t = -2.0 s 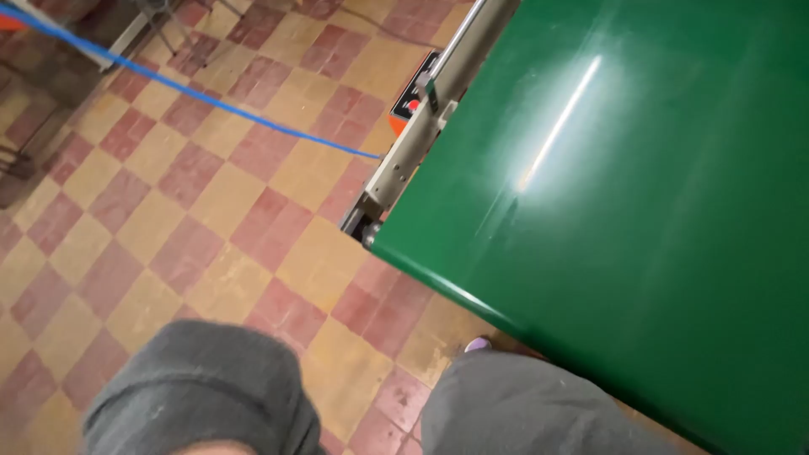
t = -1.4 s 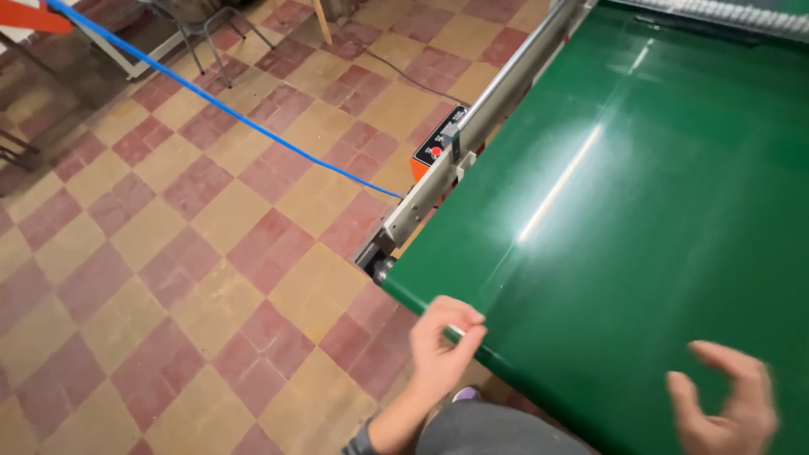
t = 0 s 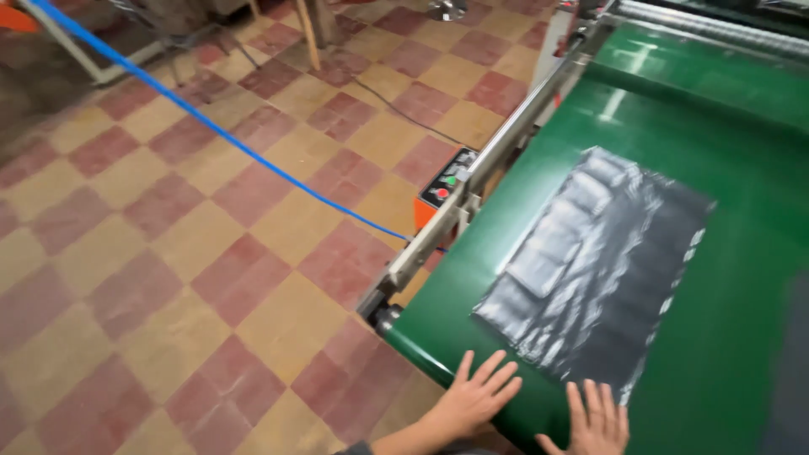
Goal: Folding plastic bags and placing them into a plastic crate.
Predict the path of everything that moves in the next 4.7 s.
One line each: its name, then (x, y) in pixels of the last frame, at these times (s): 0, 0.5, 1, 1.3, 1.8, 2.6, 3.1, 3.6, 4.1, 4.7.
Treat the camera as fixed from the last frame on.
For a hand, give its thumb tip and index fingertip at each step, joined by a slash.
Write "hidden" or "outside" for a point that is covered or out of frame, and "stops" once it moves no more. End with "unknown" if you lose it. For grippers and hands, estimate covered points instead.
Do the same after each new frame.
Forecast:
glossy black plastic bag: (597, 272) (565, 327) (563, 322) (561, 303) (558, 307) (547, 328) (553, 334) (573, 357) (581, 354) (570, 351)
dark grey plastic bag: (790, 373) (790, 373) (790, 373) (790, 373) (790, 373) (790, 373) (790, 373) (790, 373) (790, 373) outside
left hand: (495, 415)/(515, 379) (442, 395)/(457, 384) (468, 359)/(483, 349) (523, 232)/(523, 228) (530, 237)/(528, 214) (487, 266)/(486, 269) (491, 358)/(490, 352) (558, 323)/(541, 327) (604, 345)/(583, 315) outside
right hand: (540, 430)/(576, 385) outside/(551, 435) outside/(623, 448) (638, 282)/(645, 273) (610, 277)/(619, 263) (590, 375)/(589, 363) (523, 385)/(522, 351) (593, 385)/(583, 374) outside outside

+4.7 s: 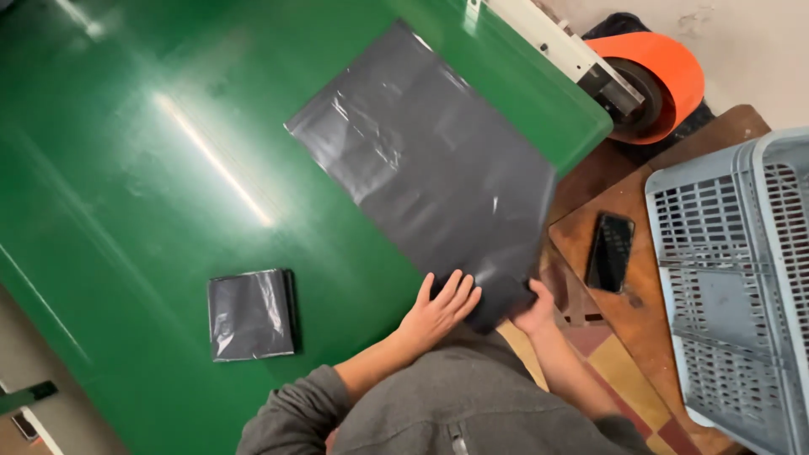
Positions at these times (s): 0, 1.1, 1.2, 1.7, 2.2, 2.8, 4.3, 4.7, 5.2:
glossy black plastic bag: (252, 315) (252, 315) (252, 315) (252, 315) (252, 315) (252, 315) (264, 340) (433, 304) hidden
dark grey plastic bag: (430, 171) (397, 133) (398, 134) (414, 149) (420, 143) (456, 152) (252, 316) (416, 282) outside
left hand: (457, 310)/(476, 284) (329, 146)/(312, 158) (351, 140)/(329, 144) (320, 184)/(358, 172) (408, 217)/(400, 212) (426, 144)/(410, 149) (233, 316)/(219, 315) (417, 294)/(408, 269) (458, 287)/(453, 271)
right hand: (529, 276)/(509, 268) (385, 69)/(373, 44) (389, 71)/(380, 52) (472, 128)/(459, 123) (438, 205)/(414, 183) (486, 157)/(472, 156) (259, 323)/(243, 271) (456, 279)/(460, 252) outside

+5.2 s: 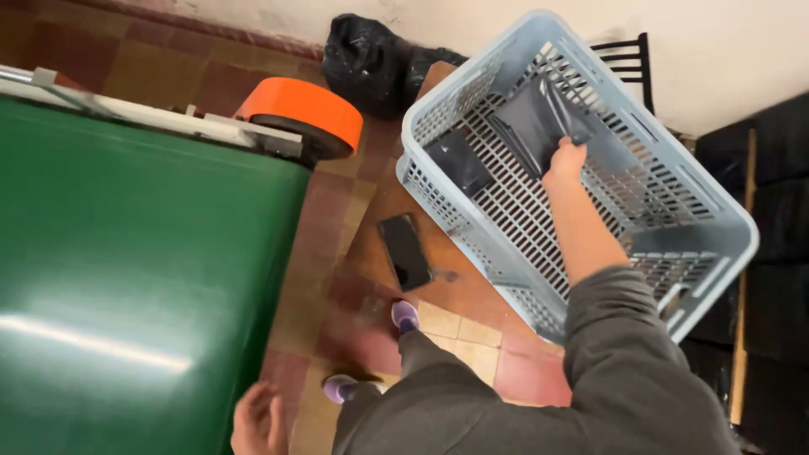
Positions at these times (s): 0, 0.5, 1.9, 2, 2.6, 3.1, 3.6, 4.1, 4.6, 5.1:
dark grey plastic bag: (541, 124) (499, 131) hidden hidden hidden hidden hidden hidden hidden hidden
left hand: (276, 396)/(262, 385) (285, 430)/(274, 421) outside outside outside outside outside outside outside outside
right hand: (564, 135)/(574, 129) (523, 136)/(533, 139) outside outside outside outside outside outside outside outside

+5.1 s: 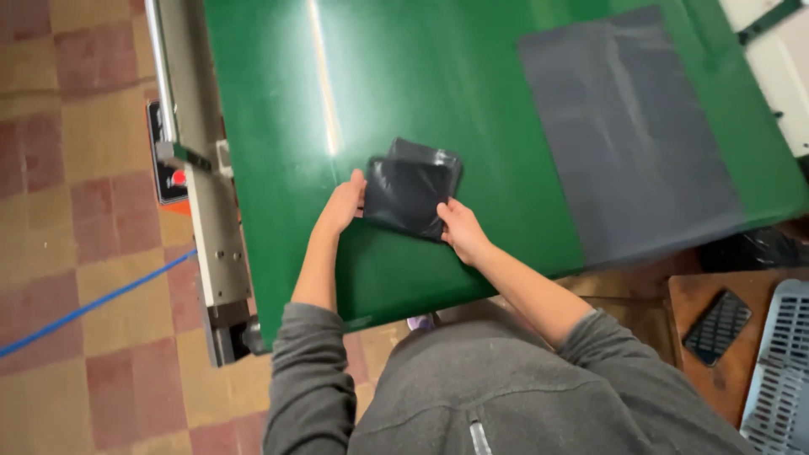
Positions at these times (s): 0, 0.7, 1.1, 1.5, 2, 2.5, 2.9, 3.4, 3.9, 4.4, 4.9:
dark grey plastic bag: (629, 133) (629, 133) (607, 157) (600, 102) (569, 120) (595, 128) (600, 125) (637, 150) (631, 157) (673, 147) (426, 177)
left hand: (367, 175)/(382, 199) (437, 176)/(410, 166) (594, 283)/(637, 261) (582, 107)/(576, 108) (526, 72)/(520, 75) (515, 100)/(554, 102) (563, 141)/(539, 117) (635, 176)/(622, 179) (621, 131)/(600, 131) (666, 152)/(645, 146) (405, 170)/(386, 165)
right hand: (438, 208)/(428, 205) (558, 294)/(549, 292) (651, 286)/(631, 276) (702, 85)/(674, 80) (615, 41)/(612, 13) (675, 68)/(680, 59) (688, 135)/(685, 122) (616, 210)/(608, 194) (658, 181)/(645, 166) (663, 165)/(672, 145) (452, 193)/(447, 179)

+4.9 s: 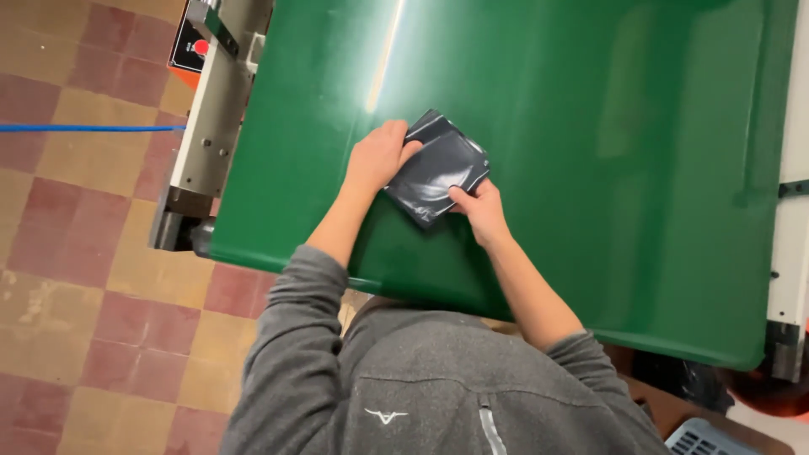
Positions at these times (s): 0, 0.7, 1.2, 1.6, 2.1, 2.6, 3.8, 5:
glossy black plastic bag: (427, 202) (424, 204) outside hidden hidden hidden hidden hidden
dark grey plastic bag: (436, 164) (429, 183) (664, 450) outside (669, 449) hidden hidden hidden
glossy black plastic bag: hidden hidden hidden hidden hidden (572, 28) (377, 197) (442, 135)
left hand: (420, 145)/(404, 131) (428, 168)/(426, 148) outside (607, 424)/(627, 417) (553, 386)/(563, 374) (528, 362)/(541, 342) (329, 277)/(327, 258) (390, 56)/(388, 50)
right hand: (452, 190)/(454, 175) (446, 198)/(497, 153) outside outside outside outside (419, 307)/(419, 277) (505, 94)/(512, 85)

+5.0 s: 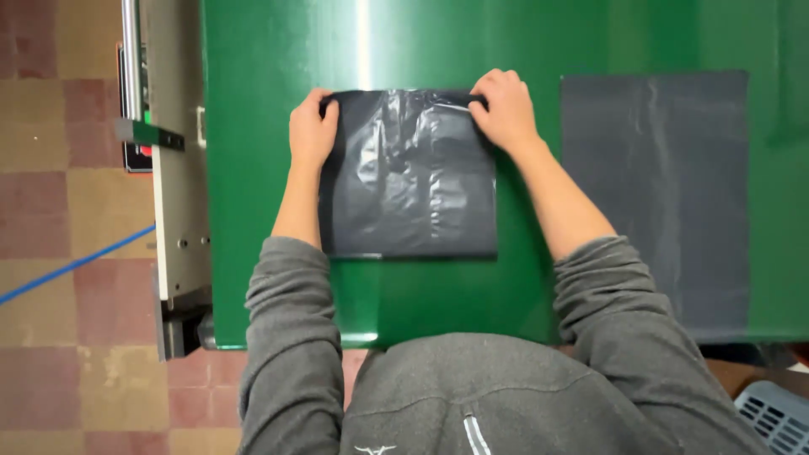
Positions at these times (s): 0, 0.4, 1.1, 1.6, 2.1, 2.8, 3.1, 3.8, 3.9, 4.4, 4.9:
glossy black plastic bag: (410, 174) (408, 172) (382, 240) (422, 268) (454, 244) (443, 237) stops
dark grey plastic bag: (657, 202) (657, 202) (657, 202) (657, 202) (657, 202) (610, 204) (625, 203) (597, 163) (596, 164) (615, 186) (624, 193)
left hand: (332, 101)/(329, 94) (362, 130)/(349, 115) (330, 250)/(311, 218) (401, 278)/(398, 277) (428, 215)/(405, 216) (625, 328)/(651, 289) (639, 248)/(658, 248) (573, 115)/(567, 104) (587, 118)/(575, 97) (534, 154)/(574, 157) (603, 245)/(605, 220)
right hand: (469, 107)/(474, 95) (461, 109)/(459, 94) (448, 267)/(441, 260) (407, 312)/(393, 295) (482, 279)/(471, 275) (630, 353)/(612, 331) (707, 287)/(674, 265) (687, 93)/(698, 58) (671, 99)/(685, 66) (737, 190)/(747, 184) (704, 238)/(710, 233)

